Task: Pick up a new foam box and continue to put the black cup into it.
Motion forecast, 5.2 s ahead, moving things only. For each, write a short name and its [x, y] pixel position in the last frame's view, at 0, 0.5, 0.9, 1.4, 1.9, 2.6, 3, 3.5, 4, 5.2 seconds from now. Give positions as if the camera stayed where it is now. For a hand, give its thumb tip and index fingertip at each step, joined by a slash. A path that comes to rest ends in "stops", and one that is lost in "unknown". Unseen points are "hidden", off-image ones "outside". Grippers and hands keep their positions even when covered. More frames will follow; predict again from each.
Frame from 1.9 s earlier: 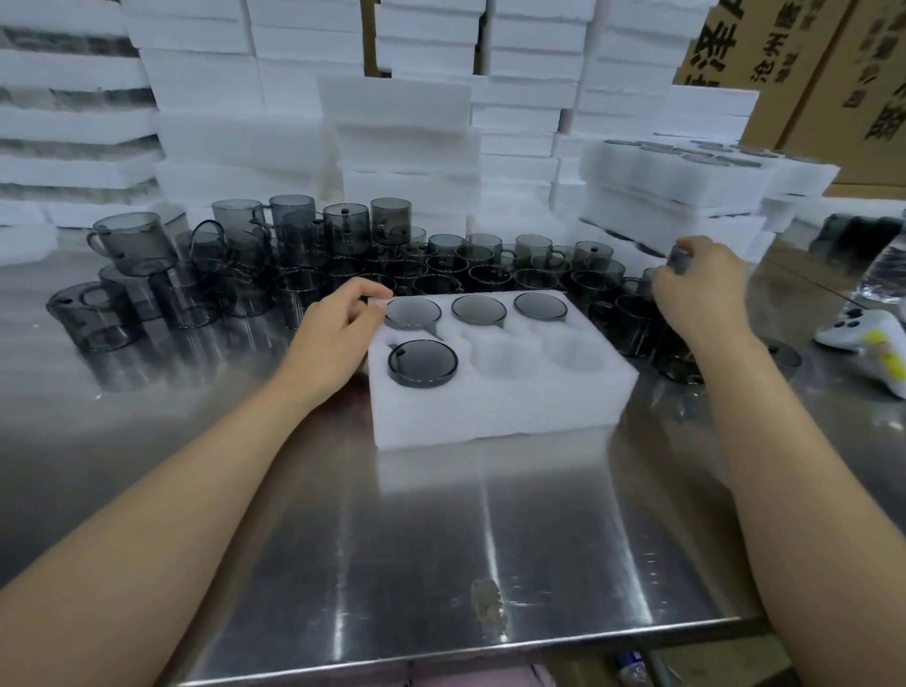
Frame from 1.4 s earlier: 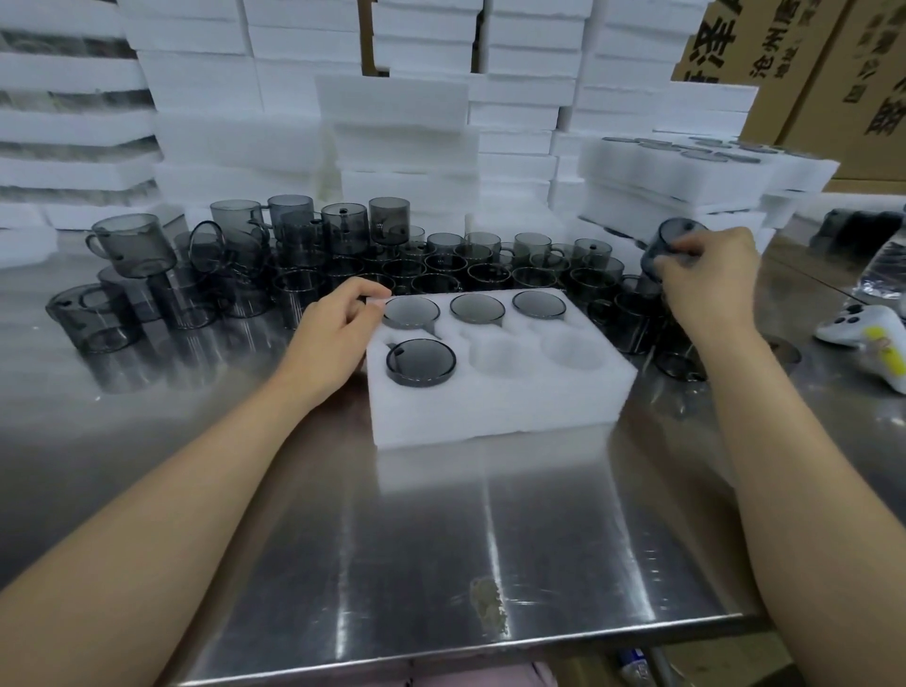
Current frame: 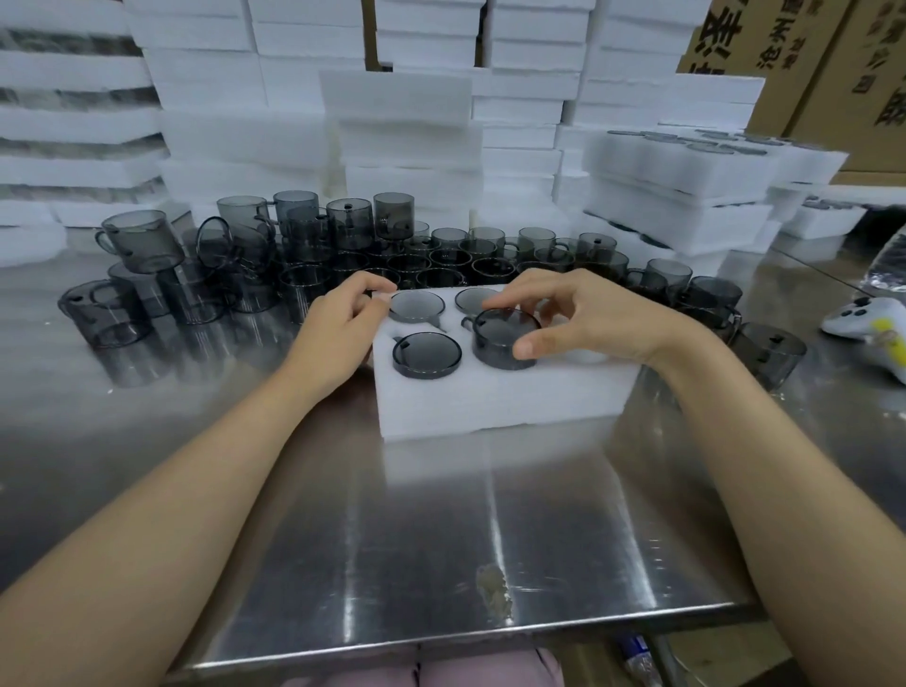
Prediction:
black glass cup: [144, 241] [144, 241] [144, 241] [131, 230] [154, 196] [485, 269] [598, 205] [582, 318] [581, 333] [575, 345]
black glass cup: hidden hidden [369, 296] [369, 296] [369, 296] hidden hidden hidden hidden [342, 275]
left hand: [384, 290]/[396, 289] [384, 291]/[397, 288] [293, 253]/[306, 237] [172, 263]/[168, 249] [177, 237]/[193, 225] [468, 323]/[479, 310] [391, 272]/[426, 269] [341, 285]/[373, 293] [350, 292]/[381, 301] [351, 278]/[341, 276]
right hand: [506, 355]/[476, 307] [510, 365]/[480, 329] [507, 361]/[507, 363] [504, 351]/[510, 359] [502, 362]/[501, 356] [481, 325]/[490, 217] [604, 180]/[586, 169] [565, 296]/[540, 283] [577, 353]/[549, 313] [581, 381]/[534, 336]

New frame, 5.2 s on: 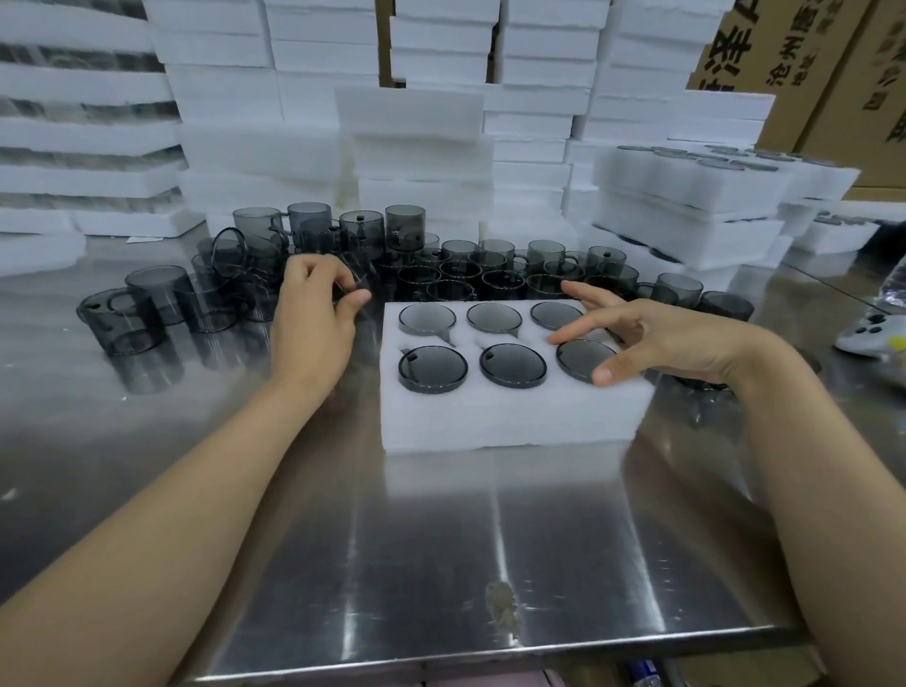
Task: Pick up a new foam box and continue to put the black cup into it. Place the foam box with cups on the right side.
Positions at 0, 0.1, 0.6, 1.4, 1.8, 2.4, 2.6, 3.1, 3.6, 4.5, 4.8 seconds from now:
white foam box: [512, 377] [512, 377] [491, 371] [490, 377] [489, 357] [745, 22] [719, 66] [706, 128] stops
white foam box: hidden hidden hidden hidden hidden [534, 217] [534, 217] [534, 217] [531, 195] [528, 162] [547, 109]
black glass cup: [512, 365] [512, 365] [492, 359] [488, 372] [470, 356] outside hidden hidden hidden hidden hidden
black glass cup: [586, 360] [582, 358] [566, 353] [569, 373] [562, 342] [810, 31] hidden hidden hidden hidden hidden
black glass cup: [354, 286] [354, 276] [374, 253] [353, 287] [378, 296] [416, 310] [425, 320] [428, 319] [419, 315] [417, 315] [405, 316]
left hand: [362, 289]/[353, 287] [359, 270]/[348, 268] [378, 266]/[366, 258] [345, 282]/[335, 280] [351, 288]/[340, 286] [421, 312]/[402, 310] [425, 329]/[411, 325] [421, 332]/[411, 323] [429, 315]/[416, 300] [421, 316]/[411, 305] [423, 319]/[407, 314]
right hand: [592, 396]/[544, 349] [589, 393]/[542, 346] [563, 381]/[528, 341] [582, 355]/[577, 367] [573, 296]/[547, 287] [842, 73]/[822, 88] [813, 53]/[802, 84] [760, 73]/[796, 13] [510, 211]/[513, 250] [569, 172]/[553, 165] [592, 140]/[596, 113]

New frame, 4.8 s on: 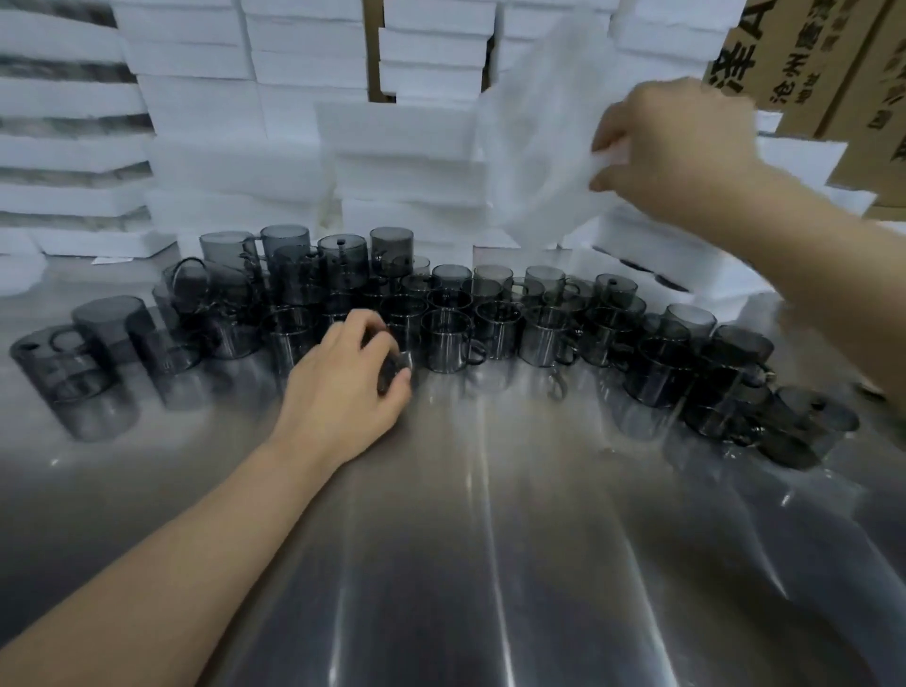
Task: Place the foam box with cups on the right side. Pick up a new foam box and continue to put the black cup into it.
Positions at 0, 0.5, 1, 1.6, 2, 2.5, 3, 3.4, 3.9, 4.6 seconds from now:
white foam box: [549, 135] [448, 416] [386, 378] [452, 448] [423, 452] [423, 450] [422, 446] [423, 442] [423, 442] [452, 423]
black glass cup: [388, 361] [308, 337] [243, 313] [321, 278] [366, 338] [371, 344] [375, 346] [368, 356] [372, 363] [374, 355]
black glass cup: [545, 336] [545, 336] [545, 336] [545, 336] [545, 336] [545, 336] [545, 336] [546, 335] [547, 335] [541, 230]
left hand: [408, 364]/[391, 356] [312, 334]/[319, 321] [261, 300]/[280, 271] [335, 301]/[324, 273] [375, 336]/[365, 323] [358, 335]/[343, 305] [385, 353]/[374, 295] [394, 381]/[383, 323] [380, 361]/[407, 338] [379, 351]/[378, 323]
right hand: [598, 167]/[602, 137] [637, 433]/[588, 430] [462, 412]/[449, 363] [511, 409]/[463, 397] [484, 412]/[458, 387] [486, 411]/[456, 388] [487, 408]/[457, 385] [505, 363]/[477, 370] [575, 350]/[551, 322] [550, 269]/[553, 257]

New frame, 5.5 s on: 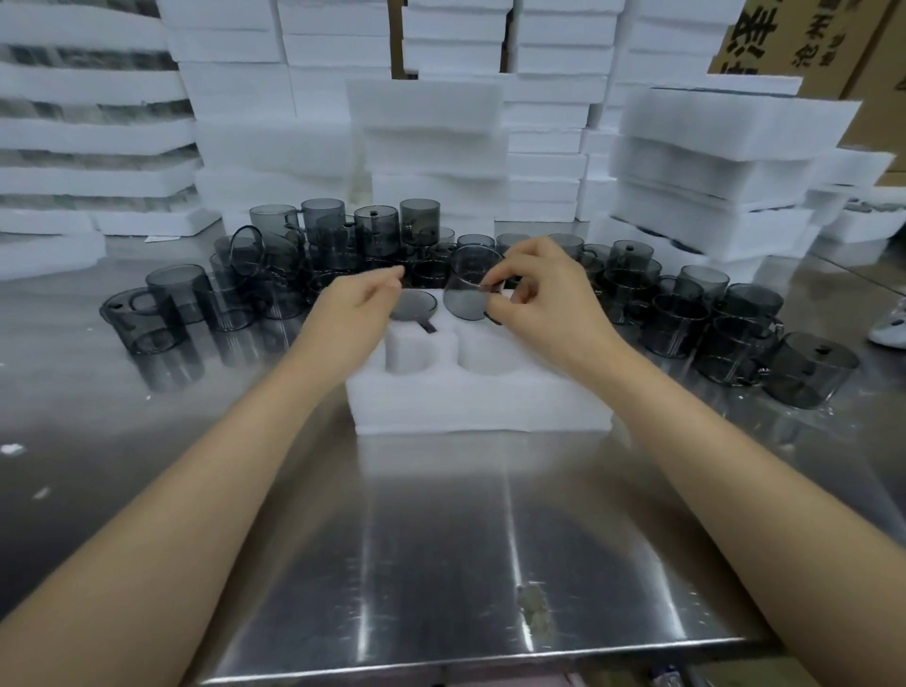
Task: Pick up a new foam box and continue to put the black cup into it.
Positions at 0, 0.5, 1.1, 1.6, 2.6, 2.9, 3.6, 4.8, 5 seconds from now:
black glass cup: [474, 283] [475, 293] [474, 306] stops
black glass cup: [263, 252] [263, 252] [262, 256] [265, 252] [462, 296] [485, 287] [569, 256] [541, 308] [541, 308]
left hand: [392, 277]/[406, 269] [267, 295]/[241, 239] [275, 304]/[282, 264] [283, 295]/[288, 257] [418, 285]/[442, 255] [369, 262]/[377, 244] [355, 285]/[385, 280] [330, 277]/[353, 276] [304, 310]/[277, 273]
right hand: [489, 296]/[480, 289] [479, 297]/[460, 269] [460, 332]/[456, 292] [459, 336]/[455, 292] [477, 315]/[459, 286] [473, 311]/[501, 306] [578, 216]/[564, 239] [535, 308]/[517, 288] [537, 306]/[517, 289]

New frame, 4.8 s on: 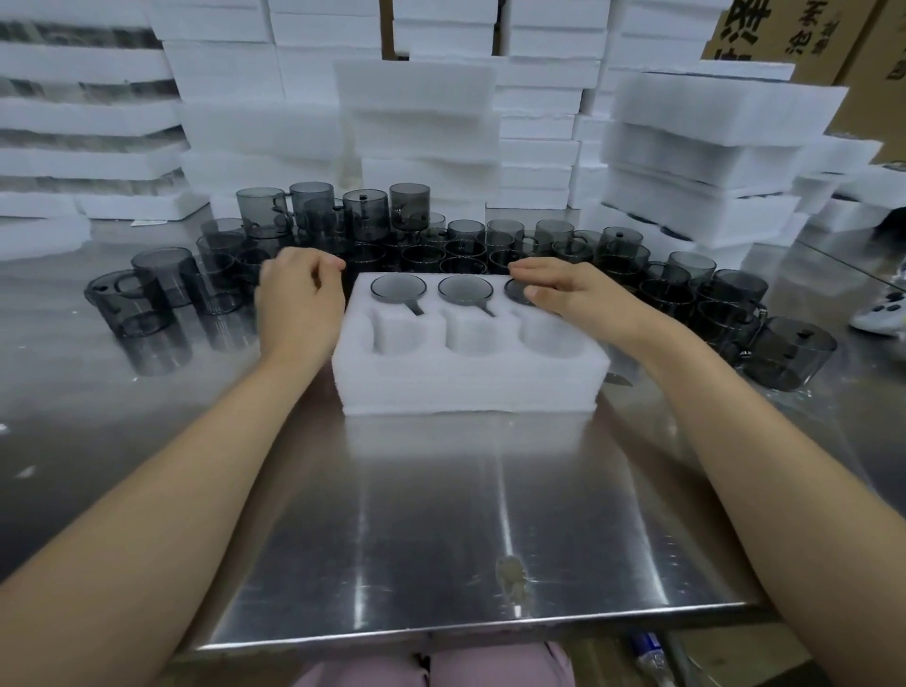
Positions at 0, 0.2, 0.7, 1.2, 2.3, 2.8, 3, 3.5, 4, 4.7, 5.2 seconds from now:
black glass cup: [215, 285] [217, 285] [221, 287] [271, 269] [422, 262] [418, 277] [422, 285] [388, 316] [389, 325] [388, 334] [390, 333]
left hand: [318, 260]/[341, 260] [293, 293]/[264, 256] [253, 298]/[227, 290] [344, 301]/[285, 251] [413, 297]/[395, 200] [389, 276]/[418, 251] [360, 262]/[387, 229] [387, 268]/[412, 264] [384, 297]/[407, 259] [277, 267]/[289, 237] [227, 305]/[173, 294]
right hand: [522, 293]/[506, 273] [525, 290]/[506, 273] [523, 290]/[504, 273] [525, 290]/[505, 274] [452, 293]/[433, 223] [438, 307]/[450, 283] [435, 306]/[440, 275] [396, 315]/[386, 289] [386, 341]/[370, 319] [391, 373]/[378, 337] [392, 399]/[363, 311]

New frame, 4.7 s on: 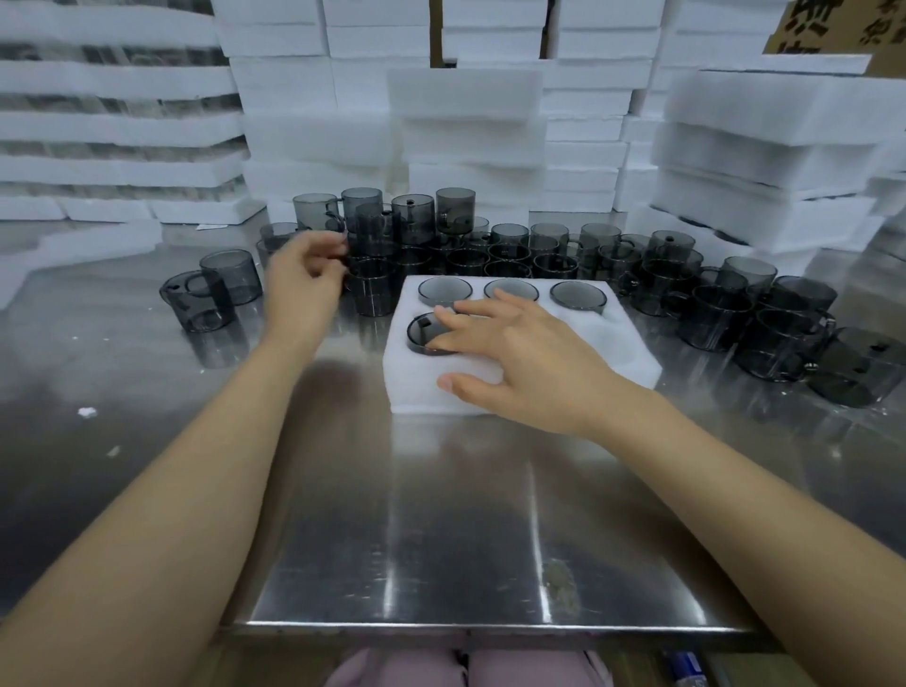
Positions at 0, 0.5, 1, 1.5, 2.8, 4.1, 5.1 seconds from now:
black glass cup: [197, 302] [198, 298] [319, 259] [483, 256] [525, 269] [516, 337] [518, 336]
left hand: [331, 269]/[342, 240] [283, 303]/[235, 292] [317, 287]/[334, 246] [423, 257]/[452, 272] [459, 298]/[461, 271] [450, 295]/[458, 284] [281, 279]/[268, 251]
right hand: [438, 373]/[425, 337] [438, 398]/[412, 311] [431, 364]/[426, 269] [484, 298]/[519, 211] [508, 270]/[527, 210] [502, 350]/[483, 311] [501, 348]/[485, 314]

